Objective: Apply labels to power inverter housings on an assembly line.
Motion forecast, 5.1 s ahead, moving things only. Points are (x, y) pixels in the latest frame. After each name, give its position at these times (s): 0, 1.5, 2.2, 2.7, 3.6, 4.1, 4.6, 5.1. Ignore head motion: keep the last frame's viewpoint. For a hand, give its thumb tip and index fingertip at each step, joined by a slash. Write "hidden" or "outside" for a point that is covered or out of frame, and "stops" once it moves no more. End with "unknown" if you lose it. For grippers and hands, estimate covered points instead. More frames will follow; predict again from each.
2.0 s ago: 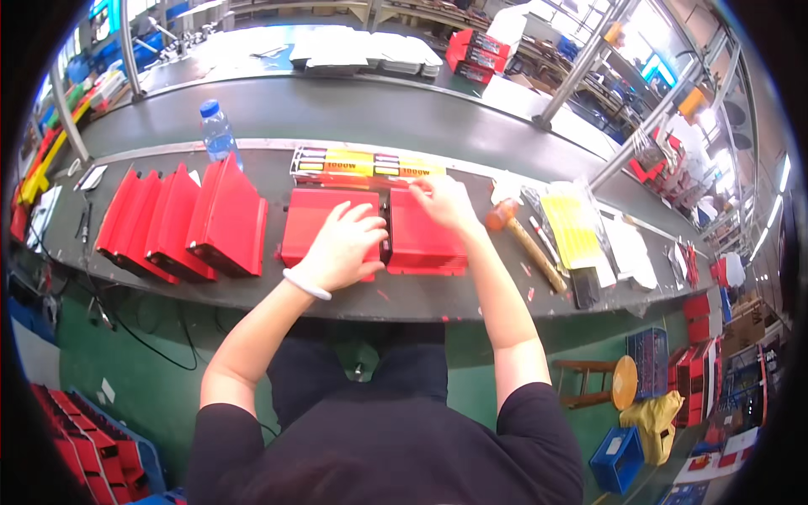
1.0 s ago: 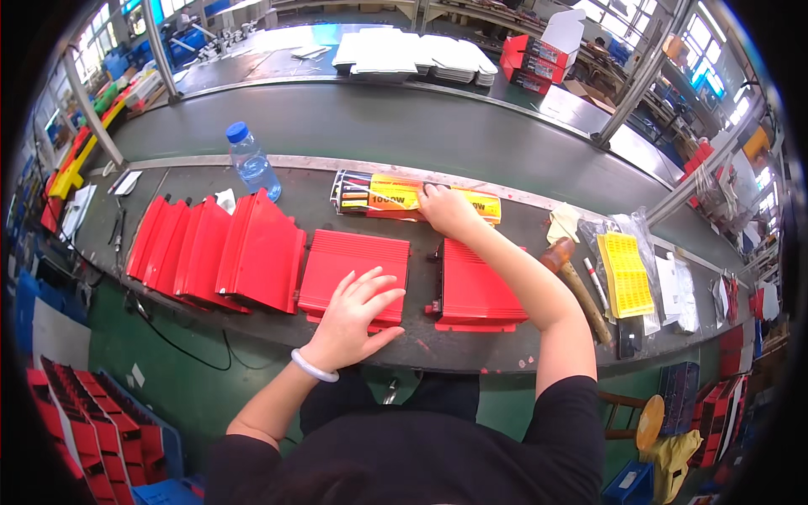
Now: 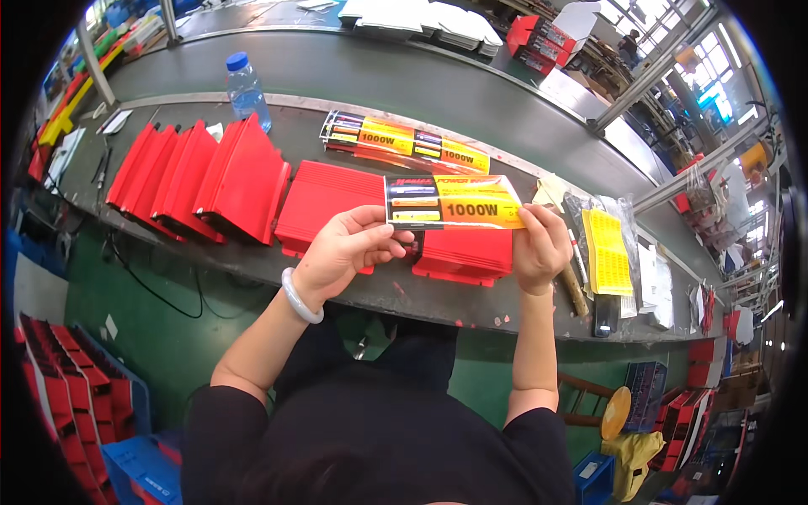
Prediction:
yellow and black 1000W label: (454, 202) (447, 238) (448, 227) (490, 209) (516, 170) (468, 186) (470, 201) (475, 218)
label backing sheet: (511, 202) (476, 230) (474, 222) (436, 203) (381, 154) (394, 158) stops
left hand: (385, 225)/(399, 214) (400, 277)/(401, 275) (391, 249)/(398, 232) (449, 203)/(457, 187) (480, 164)/(485, 150) (434, 167)/(444, 158) (420, 176)/(425, 170) (426, 199)/(431, 188)
right hand: (524, 222)/(524, 211) (422, 287)/(432, 279) (437, 253)/(438, 254) (514, 226)/(507, 219) (527, 197)/(520, 190) (491, 219)/(513, 205) (508, 225)/(513, 216) (506, 229)/(508, 229)

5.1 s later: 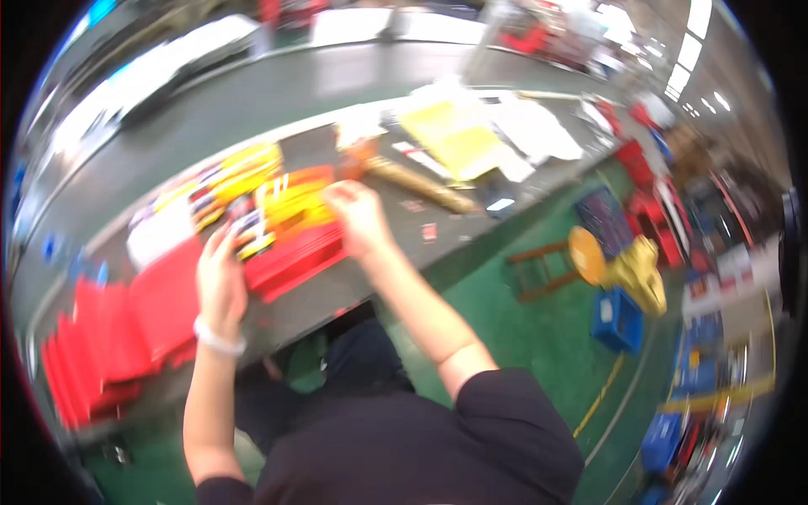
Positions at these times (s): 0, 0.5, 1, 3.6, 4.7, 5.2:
yellow and black 1000W label: (285, 211) (263, 243) (281, 222) (285, 251) stops
left hand: (229, 232)/(231, 218) (198, 262)/(201, 250) (218, 255)/(214, 247) (239, 278)/(213, 236) stops
right hand: (322, 195)/(325, 193) (304, 222)/(304, 219) (345, 207)/(347, 195) unknown

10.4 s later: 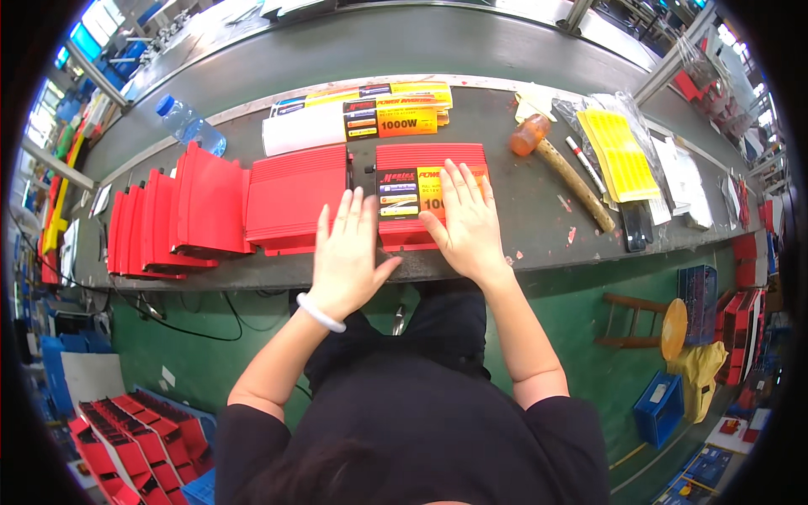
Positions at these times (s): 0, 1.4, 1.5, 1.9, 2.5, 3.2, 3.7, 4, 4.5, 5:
left hand: (393, 261)/(369, 200) (396, 245)/(389, 183) (395, 241)/(392, 187) (394, 244)/(401, 203) (390, 238)/(375, 184) (392, 240)/(364, 179) (391, 239)/(340, 171) (394, 242)/(348, 177) (417, 203)/(385, 142) (365, 193)/(348, 141)
right hand: (420, 214)/(451, 168) (431, 237)/(444, 184) (429, 241)/(434, 189) (446, 268)/(421, 229) (425, 305)/(392, 267) (406, 262)/(418, 204) (403, 235)/(416, 187) (380, 260)/(389, 205) (449, 201)/(459, 168) (451, 201)/(461, 169)

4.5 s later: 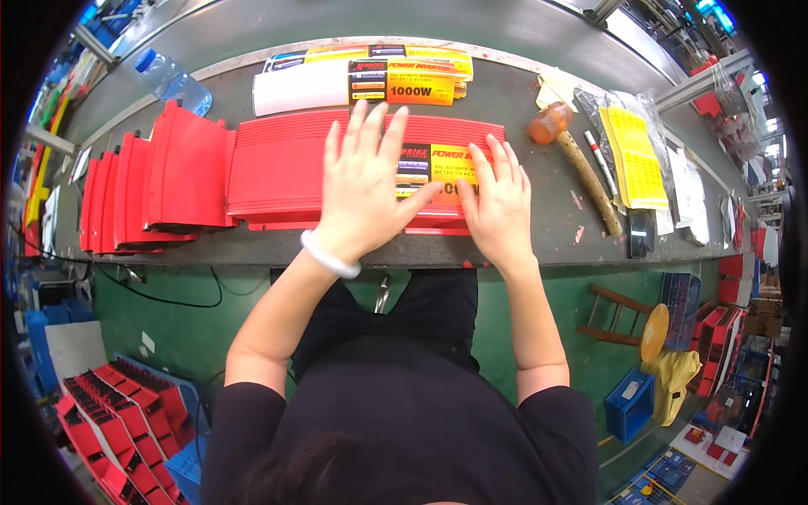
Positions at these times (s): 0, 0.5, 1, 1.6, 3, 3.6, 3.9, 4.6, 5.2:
red inverter housing: (446, 173) (446, 173) (446, 173) (446, 173) (446, 173) (446, 173) (453, 180) (488, 188) (505, 192)
yellow and black 1000W label: (446, 174) (446, 174) (446, 174) (446, 174) (446, 174) (446, 174) (454, 183) (484, 205) (504, 208)
left hand: (428, 183)/(401, 111) (370, 165)/(357, 105) (389, 219)/(395, 183) (395, 226)/(397, 186) (422, 217)/(440, 183) (397, 174)/(371, 145) (392, 174)/(385, 148) (419, 200)/(425, 146) (427, 194)/(451, 154)

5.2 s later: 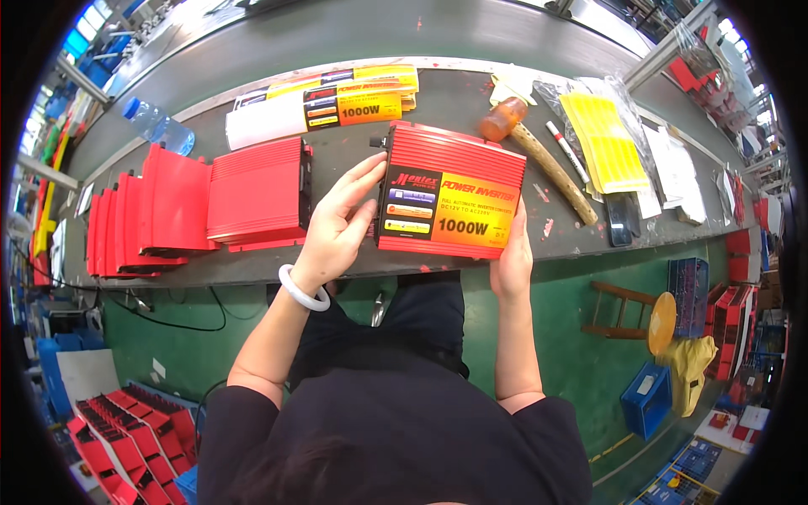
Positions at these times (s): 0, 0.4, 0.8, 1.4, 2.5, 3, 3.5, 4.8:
red inverter housing: (449, 193) (444, 193) (423, 204) (415, 199) (410, 194) (402, 208) (419, 203) (665, 223)
yellow and black 1000W label: (448, 208) (446, 207) (431, 224) (418, 218) (407, 211) (400, 229) (416, 219) (666, 225)
left hand: (372, 205)/(387, 165) (371, 204)/(382, 166) (358, 148)/(357, 119) (340, 143)/(343, 105) (318, 152)/(328, 129) (305, 171)/(321, 146) (339, 151)/(356, 130) (375, 207)/(401, 215)
right hand: (523, 212)/(506, 186) (516, 208)/(499, 182) (497, 209)/(480, 185) (481, 208)/(477, 183) (513, 200)/(493, 169) (505, 212)/(470, 183) (512, 203)/(471, 182) (672, 261)/(671, 245)

